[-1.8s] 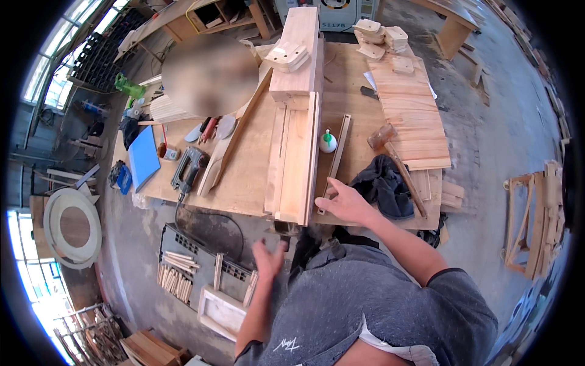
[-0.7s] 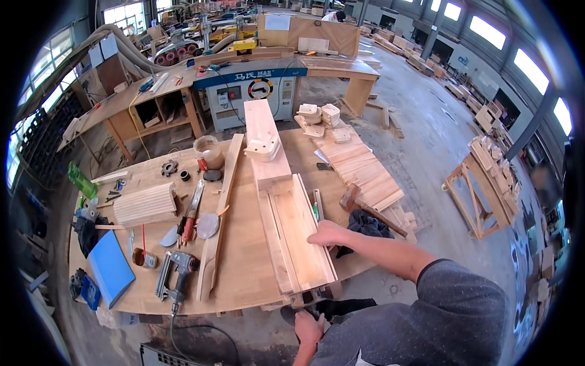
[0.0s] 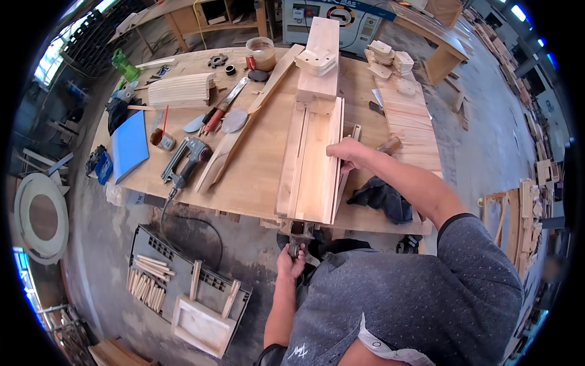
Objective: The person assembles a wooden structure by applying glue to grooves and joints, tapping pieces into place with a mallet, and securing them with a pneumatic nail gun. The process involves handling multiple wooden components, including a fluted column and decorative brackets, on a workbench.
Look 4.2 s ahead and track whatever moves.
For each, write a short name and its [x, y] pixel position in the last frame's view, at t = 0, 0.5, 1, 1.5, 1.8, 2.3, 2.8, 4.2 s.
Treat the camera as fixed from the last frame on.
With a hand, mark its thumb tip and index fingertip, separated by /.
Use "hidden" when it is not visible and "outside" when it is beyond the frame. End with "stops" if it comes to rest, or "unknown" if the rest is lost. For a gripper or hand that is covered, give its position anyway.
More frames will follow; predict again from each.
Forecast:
smooth wooden corner channel: [317, 163] [316, 163] [318, 165] [323, 165] [322, 164] [325, 151] [174, 160] [137, 100]
left hand: [288, 244]/[294, 242] [294, 247]/[288, 244] [293, 245]/[290, 243] [304, 245]/[290, 241] [304, 247]/[293, 243] [303, 248]/[288, 242] [198, 189]/[191, 177] [138, 115]/[136, 117]
right hand: [330, 153]/[331, 158] [330, 153]/[332, 157] [332, 152]/[334, 155] [333, 152]/[335, 157] [331, 150]/[333, 152] [343, 139]/[343, 138] [225, 173]/[220, 156] [224, 113]/[231, 113]

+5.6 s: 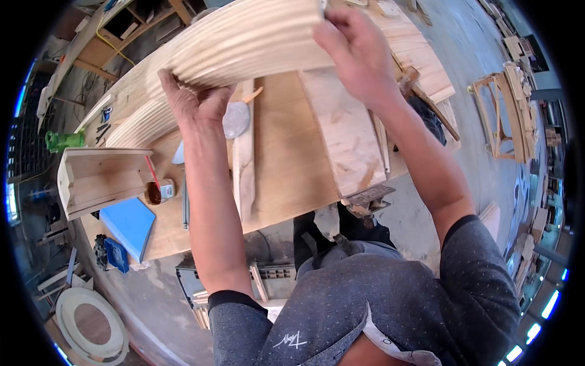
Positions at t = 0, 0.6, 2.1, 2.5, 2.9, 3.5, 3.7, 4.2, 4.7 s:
fluted wooden column piece: [242, 46] [352, 143] [420, 129] [444, 117] [401, 127] [404, 117] [401, 110] [402, 100] [402, 99]
white glue bottle with green nozzle: [369, 97] [369, 97] [369, 97] [369, 97] [379, 87] [384, 4] outside outside outside
left hand: [162, 69]/[194, 51] [383, 157]/[337, 121] [448, 155]/[417, 136] [474, 151]/[449, 115] [454, 149]/[442, 98] [465, 149]/[455, 99] [468, 140]/[453, 100] [469, 123]/[457, 90] [468, 116]/[456, 91]
right hand: [311, 27]/[311, 24] [338, 23]/outside [315, 8]/outside [374, 103]/[362, 83] [377, 94]/[369, 89] [388, 4]/[371, 1] outside outside outside

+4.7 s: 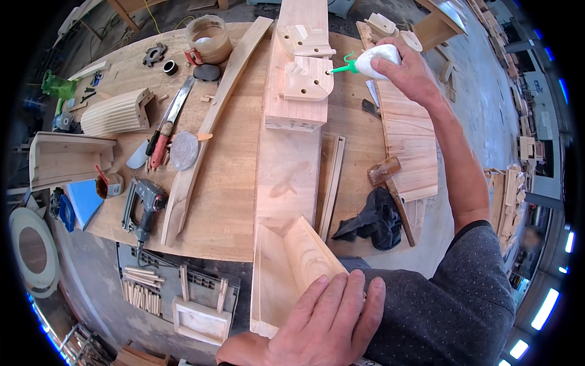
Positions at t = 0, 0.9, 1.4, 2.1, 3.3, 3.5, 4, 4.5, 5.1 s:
white glue bottle with green nozzle: [377, 60] [380, 74] [358, 81] [372, 62] [361, 43] [346, 33] [335, 26] [318, 17] [369, 53]
right hand: [373, 61]/[378, 46] [382, 71]/[379, 61] [359, 79]/[359, 67] [371, 58]/[368, 52] [360, 38]/[360, 35] [344, 28]/[346, 27] [333, 24]/[337, 21] [319, 18]/[327, 4] [373, 54]/[363, 48]

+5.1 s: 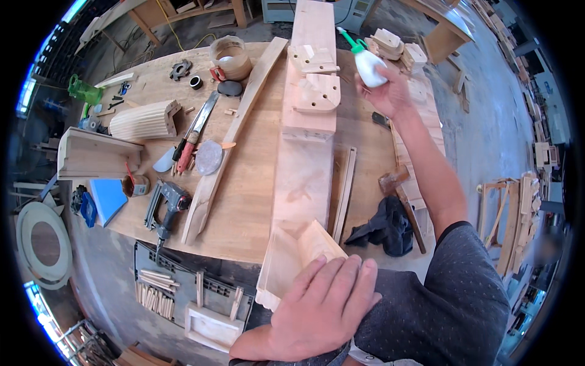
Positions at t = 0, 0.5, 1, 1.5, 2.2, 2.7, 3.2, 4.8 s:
fluted wooden column piece: [297, 256] [322, 304] [302, 274] [309, 273] [310, 274] [314, 273] [314, 279] [309, 279]
white glue bottle with green nozzle: [369, 67] [394, 141] [450, 289] [425, 311] [409, 347] [388, 351] [356, 347] [382, 141]
left hand: [368, 300]/[368, 264] [355, 313]/[285, 314] [330, 270]/[246, 250] [333, 271]/[255, 250] [332, 268]/[255, 251] [336, 268]/[257, 249] [342, 271]/[261, 255] [312, 277]/[267, 252]
right hand: [377, 68]/[368, 63] [397, 147]/[390, 131] [462, 283]/[458, 220] [435, 302]/[439, 252] [427, 319]/[426, 303] [410, 331]/[410, 277] [374, 329]/[371, 281] [379, 146]/[386, 131]

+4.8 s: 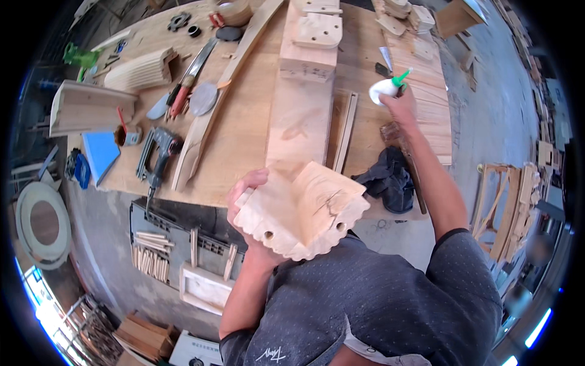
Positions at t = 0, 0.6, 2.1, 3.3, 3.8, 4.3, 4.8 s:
white glue bottle with green nozzle: [385, 90] [372, 96] stops
amber-headed mallet: [393, 132] hidden [397, 127] [437, 159] [445, 159] [463, 171] [489, 211]
short wooden dowel: hidden hidden hidden [284, 219] [265, 235] hidden hidden
short wooden dowel: hidden hidden hidden hidden [288, 237] [358, 208] [348, 211]
left hand: [305, 213]/[253, 179] [173, 144]/[166, 139] [153, 113]/[156, 106] [279, 231]/[283, 220] [286, 241]/[292, 232] [348, 226]/[342, 212] [331, 223]/[340, 200]
right hand: [381, 95]/[390, 82] [384, 121]/[392, 113] [406, 160]/[411, 159] [416, 203]/[413, 208] [419, 210]/[416, 204] [428, 231]/[426, 218] [429, 281]/[451, 241]

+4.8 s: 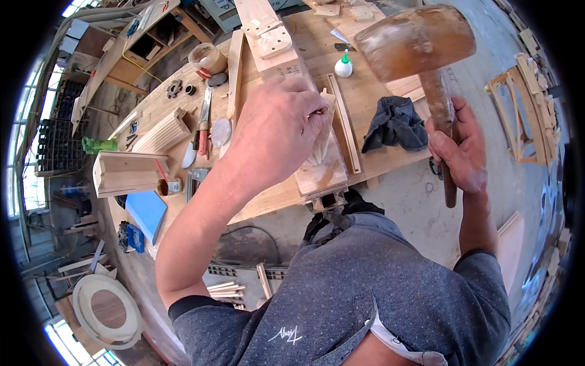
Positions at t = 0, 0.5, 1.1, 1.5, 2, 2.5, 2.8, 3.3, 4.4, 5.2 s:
fluted wooden column piece: [320, 133] [298, 143] [315, 131] [321, 131] [330, 128] [327, 129] [319, 134] [303, 189] [278, 252] [285, 263]
amber-headed mallet: [416, 44] [348, 82] [376, 43] [437, 13] outside [401, 1] [380, 90] [360, 107] stops
short wooden dowel: hidden hidden [286, 139] [293, 137] [305, 137] [301, 137] [292, 144] hidden hidden hidden
short wooden dowel: [325, 107] [332, 108] [337, 108] [340, 107] [346, 106] [345, 106] [342, 109] [345, 225] hidden hidden
left hand: [320, 120]/[316, 104] [329, 158]/[256, 120] [329, 149]/[278, 125] [331, 151]/[281, 126] [333, 149]/[286, 124] [333, 148]/[285, 123] [329, 156]/[281, 130] [227, 190]/[242, 167] [227, 295]/[235, 263] [233, 283]/[237, 269]
right hand: [436, 133]/[433, 98] [420, 155]/[404, 98] [436, 135]/[431, 78] [460, 138]/[471, 66] [421, 136]/[412, 78] [421, 105]/[417, 66] [388, 117]/[388, 120] [356, 163]/[345, 95] [293, 353]/[298, 338] [295, 352]/[293, 333]

